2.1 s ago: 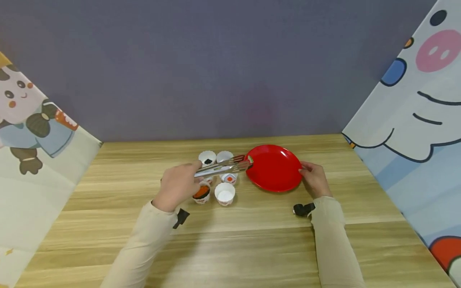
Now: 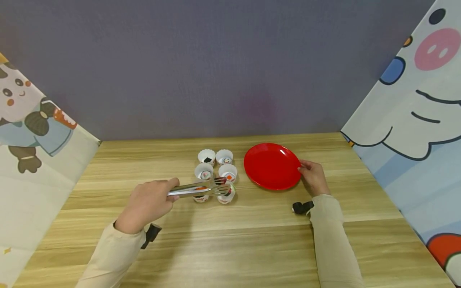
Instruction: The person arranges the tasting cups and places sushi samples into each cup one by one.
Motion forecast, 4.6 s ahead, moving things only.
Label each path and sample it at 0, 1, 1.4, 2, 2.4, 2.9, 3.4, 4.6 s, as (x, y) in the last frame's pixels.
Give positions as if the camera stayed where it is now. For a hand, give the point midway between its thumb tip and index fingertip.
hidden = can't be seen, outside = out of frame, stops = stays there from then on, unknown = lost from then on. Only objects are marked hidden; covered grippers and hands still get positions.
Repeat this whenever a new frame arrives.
metal tongs: (195, 190) (198, 189) (193, 185) (182, 163) (173, 161) (171, 166) (175, 169) (178, 178)
left hand: (177, 197) (180, 196) (176, 194) (169, 175) (164, 176) (163, 181) (169, 183) (179, 197)

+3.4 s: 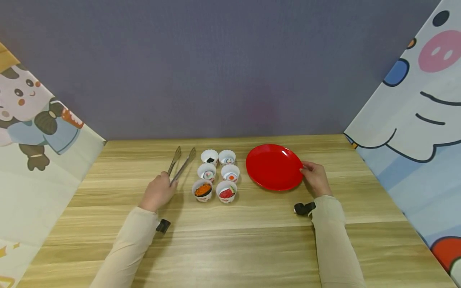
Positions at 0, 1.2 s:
left hand: (172, 182) (182, 196)

